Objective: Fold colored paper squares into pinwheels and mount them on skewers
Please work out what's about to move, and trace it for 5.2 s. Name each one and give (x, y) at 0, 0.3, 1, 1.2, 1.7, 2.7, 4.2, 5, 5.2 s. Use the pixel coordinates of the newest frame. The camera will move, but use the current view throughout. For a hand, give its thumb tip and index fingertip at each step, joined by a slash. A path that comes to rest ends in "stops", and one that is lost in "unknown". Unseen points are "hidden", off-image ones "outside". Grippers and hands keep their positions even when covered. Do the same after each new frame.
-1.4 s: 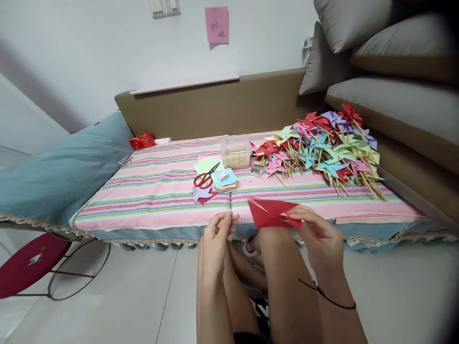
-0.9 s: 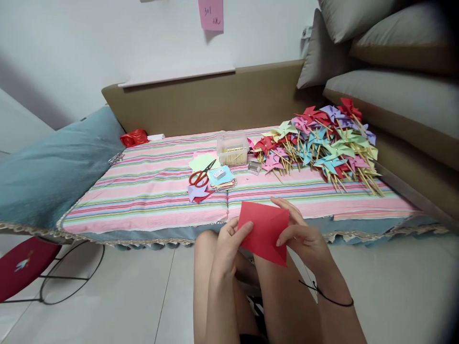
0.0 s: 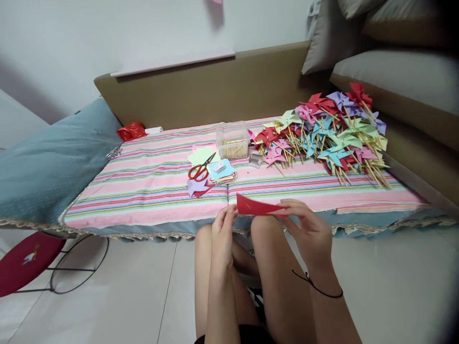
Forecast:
red paper square (pinwheel): (257, 207) (252, 222) (254, 217) (255, 216) (255, 220) (255, 221) (261, 242) (267, 236) (267, 237)
left hand: (232, 207)/(237, 206) (232, 209)/(243, 207) (250, 216)/(250, 207) (249, 217)/(251, 207) (255, 216)/(249, 209) (256, 217)/(240, 210) (251, 223)/(246, 210) (262, 231)/(268, 235) (264, 233)/(262, 220)
right hand: (282, 216)/(282, 215) (278, 226)/(274, 234) (267, 216)/(266, 213) (266, 216)/(275, 195) (264, 217)/(282, 193) (262, 217)/(277, 197) (264, 232)/(269, 204) stops

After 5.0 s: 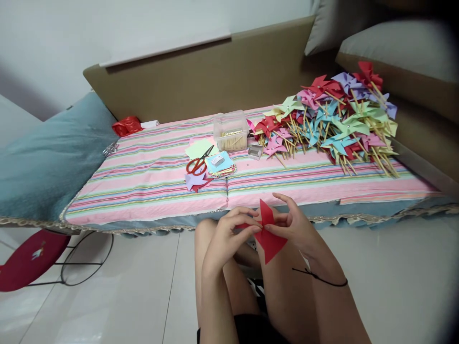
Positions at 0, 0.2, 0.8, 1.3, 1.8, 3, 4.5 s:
red paper square (pinwheel): (266, 230) (266, 232) (262, 237) (262, 237) (263, 218) (258, 219) (267, 211)
left hand: (260, 225)/(266, 230) (263, 227)/(260, 214) (261, 228)/(255, 219) (265, 227)/(253, 218) (252, 216)/(236, 199) (255, 207)/(239, 199) (263, 215)/(266, 211)
right hand: (266, 223)/(272, 194) (265, 227)/(269, 197) (263, 228)/(267, 198) (263, 228)/(267, 199) (271, 211)/(280, 193) (264, 211)/(278, 192) (272, 205)/(290, 191)

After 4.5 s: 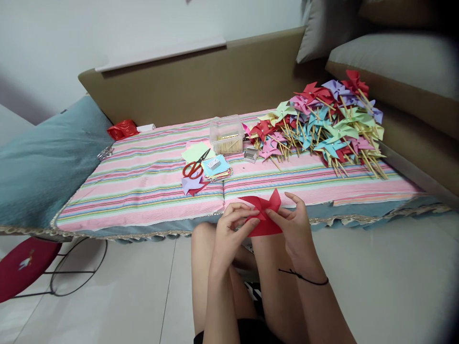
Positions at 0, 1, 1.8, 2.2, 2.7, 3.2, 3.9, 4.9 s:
red paper square (pinwheel): (262, 214) (258, 219) (254, 219) (258, 220) (259, 221) (257, 221) (256, 217) (257, 237)
left hand: (258, 218)/(261, 214) (256, 214)/(233, 207) (253, 214)/(233, 209) (259, 217)/(238, 210) (259, 218)/(238, 209) (258, 217)/(236, 209) (257, 214)/(233, 208) (252, 240)/(245, 219)
right hand: (267, 208)/(284, 194) (262, 213)/(277, 195) (261, 213)/(272, 194) (261, 212)/(277, 194) (262, 213)/(277, 193) (262, 212)/(273, 193) (260, 213)/(274, 194) (258, 235)/(261, 205)

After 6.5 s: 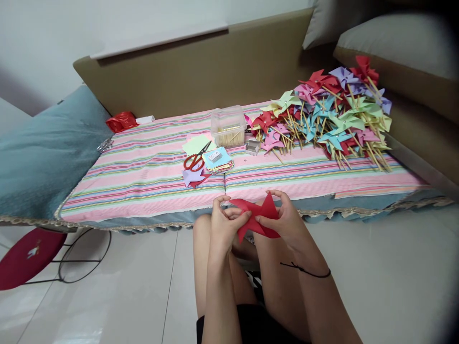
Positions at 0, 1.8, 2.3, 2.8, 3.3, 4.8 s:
red paper square (pinwheel): (255, 216) (253, 196) (256, 195) (253, 197) (251, 212) (254, 214)
left hand: (253, 211)/(230, 200) (249, 200)/(225, 197) (253, 200)/(229, 196) (248, 201)/(224, 199) (246, 212)/(223, 203) (255, 215)/(232, 204)

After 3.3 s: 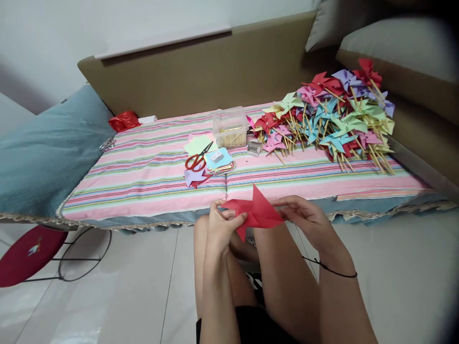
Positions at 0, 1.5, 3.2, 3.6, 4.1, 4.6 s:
red paper square (pinwheel): (253, 212) (256, 214) (261, 204) (260, 197) (255, 200) (254, 196)
left hand: (249, 212)/(225, 203) (257, 216)/(234, 204) (243, 203)/(225, 193) (260, 196)/(236, 190) (255, 197)/(230, 189) (253, 192)/(232, 185)
right hand: (283, 208)/(276, 202) (261, 215)/(266, 207) unknown

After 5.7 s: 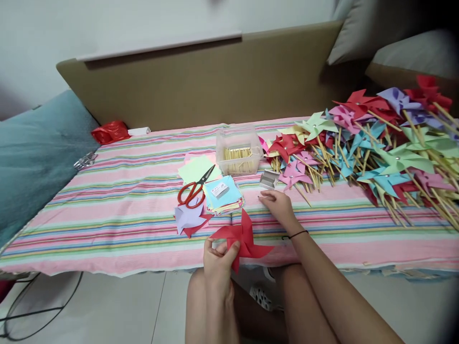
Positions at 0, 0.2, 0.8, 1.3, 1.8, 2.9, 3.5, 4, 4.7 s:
red paper square (pinwheel): (242, 241) (242, 238) (242, 253) (272, 300) outside outside outside outside outside
small metal pin: hidden (258, 196) (273, 201) outside outside outside hidden hidden hidden
left hand: (240, 239)/(220, 239) (241, 235)/(223, 235) (240, 252)/(216, 251) (269, 304)/(228, 283) outside outside outside outside outside
right hand: (260, 198)/(261, 196) (259, 196)/(260, 197) (273, 200)/(274, 202) (333, 343)/(336, 343) outside outside outside/(377, 315) unknown

